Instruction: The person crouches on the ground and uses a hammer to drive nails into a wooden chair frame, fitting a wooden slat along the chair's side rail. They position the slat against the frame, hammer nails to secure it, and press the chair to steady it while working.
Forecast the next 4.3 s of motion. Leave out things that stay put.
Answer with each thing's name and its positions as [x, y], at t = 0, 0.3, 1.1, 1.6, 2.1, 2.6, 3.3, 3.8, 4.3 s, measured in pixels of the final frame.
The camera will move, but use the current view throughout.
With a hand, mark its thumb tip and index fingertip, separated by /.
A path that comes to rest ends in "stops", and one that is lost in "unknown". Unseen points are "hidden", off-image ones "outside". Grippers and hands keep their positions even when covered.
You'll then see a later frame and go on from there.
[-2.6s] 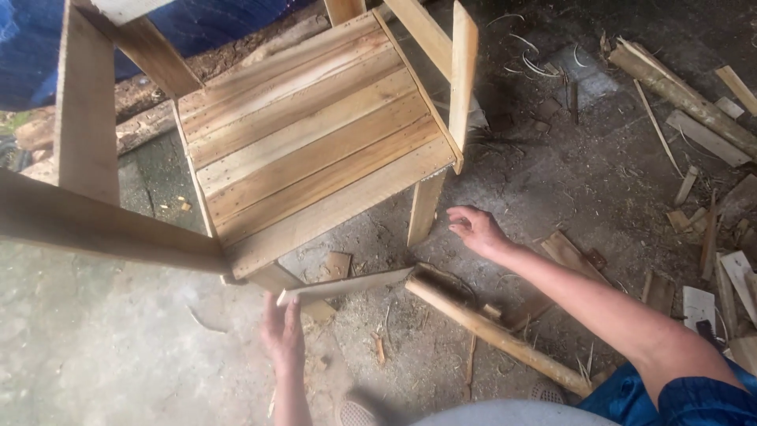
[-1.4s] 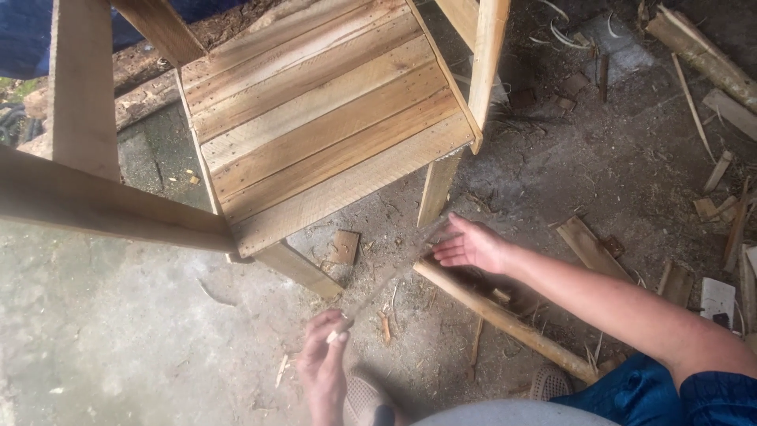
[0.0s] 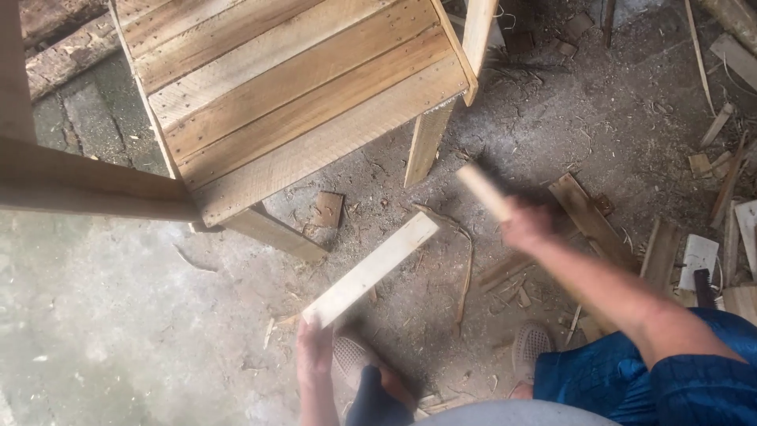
wooden chair: [290, 73] [290, 73] [290, 73] [290, 73] [327, 45] outside outside outside outside
pale wooden slat: [370, 270] [392, 276] [413, 272] stops
round wooden pole: [538, 243] [567, 233] [544, 190] stops
left hand: [318, 317]/[318, 301] [332, 308]/[331, 296] [245, 281]/[194, 268] [175, 223]/[150, 165] [153, 118]/[188, 120] [172, 55]/[187, 100] [166, 53]/[191, 94] [167, 48]/[185, 89] [164, 23]/[162, 62]
right hand: [511, 225]/[512, 207] [531, 205]/[531, 186] [508, 95]/[495, 98] [496, 5]/[478, 7] outside outside outside outside outside

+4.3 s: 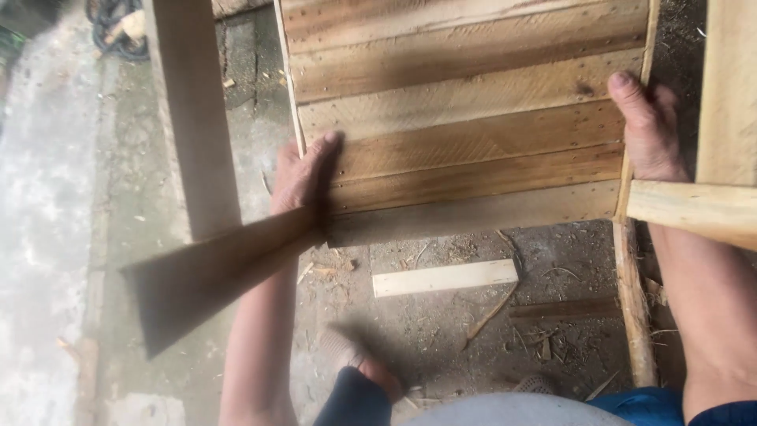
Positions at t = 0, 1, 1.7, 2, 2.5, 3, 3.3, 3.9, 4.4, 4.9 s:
wooden chair: [467, 104] [458, 115] [457, 120] [474, 119] [478, 119] [476, 121] [476, 122] [492, 135] [496, 140] [470, 151]
left hand: [340, 136]/[326, 164] [325, 157]/[327, 156] [334, 170]/[338, 173] [356, 161]/[354, 155] [377, 160]/[350, 157] [364, 170]/[349, 154] [375, 181]/[345, 173] [392, 185]/[365, 167] [373, 189]/[363, 168] [355, 197]/[360, 177]
right hand: [619, 81]/[622, 117] [610, 90]/[607, 106] [613, 96]/[621, 89] [622, 112]/[626, 130] [640, 107]/[643, 88] [634, 114]/[643, 122] [644, 113]/[663, 107] [656, 139]/[669, 130] [664, 133]/[666, 126] [624, 119]/[622, 115]

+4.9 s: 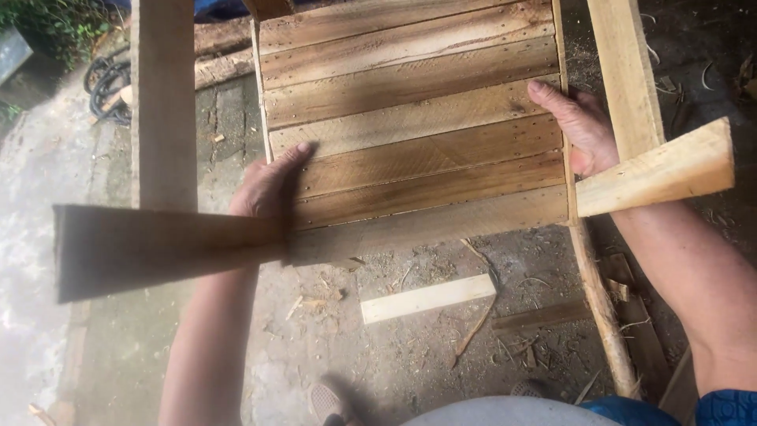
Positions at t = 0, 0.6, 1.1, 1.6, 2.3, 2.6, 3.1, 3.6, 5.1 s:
wooden chair: [414, 124] [412, 127] [408, 124] [412, 123] [414, 124] [413, 145] stops
pale wooden slat: [428, 298] [428, 298] [428, 298] [428, 298] [428, 298] [428, 298] [435, 325] [438, 327] [397, 306]
left hand: [308, 147]/[316, 147] [312, 149]/[316, 153] [315, 150]/[313, 160] [314, 140]/[304, 162] [262, 125]/[309, 157] [250, 146]/[285, 164] [188, 244]/[192, 242] [364, 354]/[325, 317] [351, 314]/[326, 283]
right hand: [535, 93]/[536, 96] [535, 99]/[531, 102] [529, 97]/[527, 101] [531, 91]/[527, 95] [605, 103]/[608, 97] [520, 268]/[522, 260] [489, 327]/[478, 303] [493, 323]/[493, 321] [480, 281]/[476, 279]

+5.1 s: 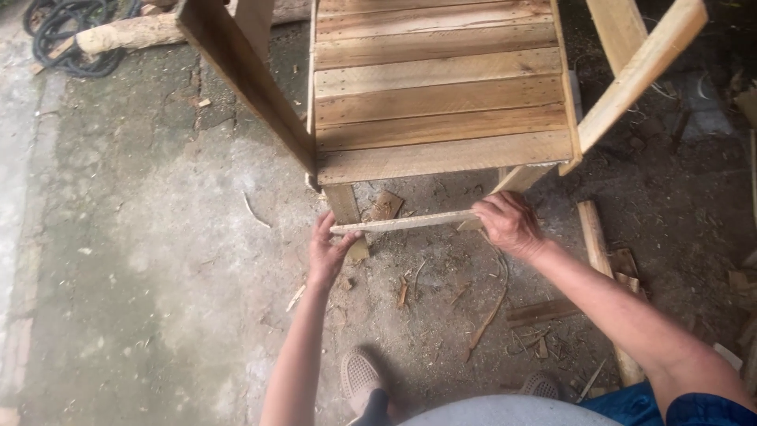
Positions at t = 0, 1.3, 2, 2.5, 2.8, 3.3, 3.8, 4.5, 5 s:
pale wooden slat: [408, 221] [428, 211] [430, 205] [428, 208] [431, 206] [439, 208] [472, 207] [451, 204] [452, 195]
left hand: [364, 231]/[340, 205] [369, 225]/[343, 208] [369, 220]/[342, 204] [354, 226]/[345, 219] [355, 225]/[344, 218] [360, 230]/[345, 212] [413, 250]/[394, 217] [416, 217]/[410, 215] [418, 210]/[415, 208]
right hand: [477, 211]/[474, 209] [500, 204]/[506, 193] [502, 202]/[512, 187] [498, 208]/[506, 195] [503, 207]/[507, 190] [505, 207]/[512, 196] [503, 201]/[510, 192] [493, 198]/[503, 182] [498, 197]/[506, 183]

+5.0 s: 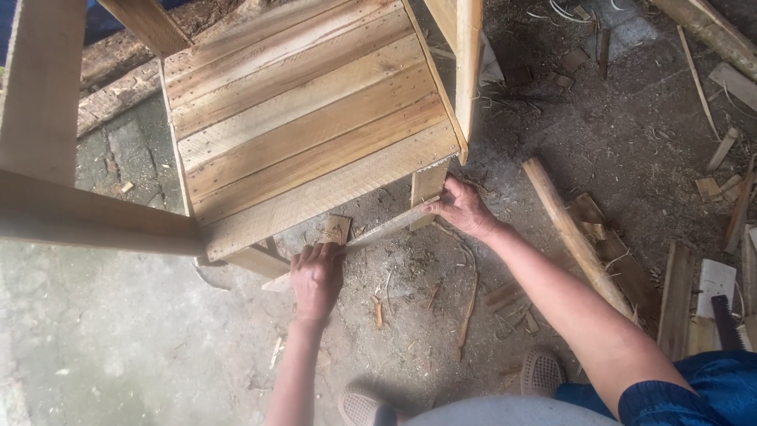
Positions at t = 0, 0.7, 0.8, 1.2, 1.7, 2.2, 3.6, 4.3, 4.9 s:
pale wooden slat: [355, 243] [349, 241] [349, 240] [380, 251] [380, 246] [351, 250] stops
left hand: [346, 253]/[341, 253] [334, 246]/[339, 238] [333, 245]/[340, 237] [338, 242]/[344, 228] [375, 252]/[374, 257] [346, 254]/[345, 252] [297, 294]/[279, 275] [289, 293]/[276, 275] [289, 291]/[279, 275]
right hand: [423, 211]/[428, 193] [427, 208]/[431, 190] [426, 209]/[429, 188] [421, 209]/[428, 188] [417, 209]/[422, 192] [426, 203]/[455, 186] [361, 260]/[355, 259] [366, 257]/[357, 254] [435, 223]/[432, 226]

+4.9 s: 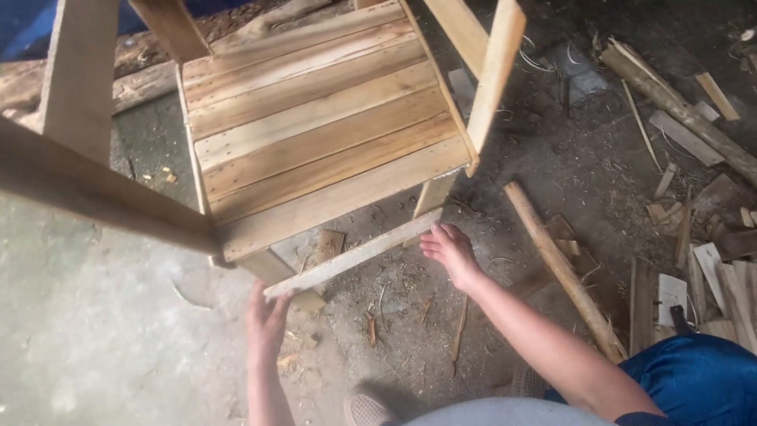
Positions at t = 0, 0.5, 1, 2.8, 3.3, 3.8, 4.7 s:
pale wooden slat: [354, 256] [345, 257] [345, 244] hidden [349, 255] [352, 272] [352, 270]
round wooden pole: [565, 272] [565, 272] [559, 266] [585, 260] stops
wooden-handled hammer: hidden hidden hidden outside [643, 354] [603, 256] [362, 290]
right hand: [433, 226]/[427, 231] [442, 235]/[442, 229] [548, 281]/[563, 261] [647, 425]/[666, 415] unknown

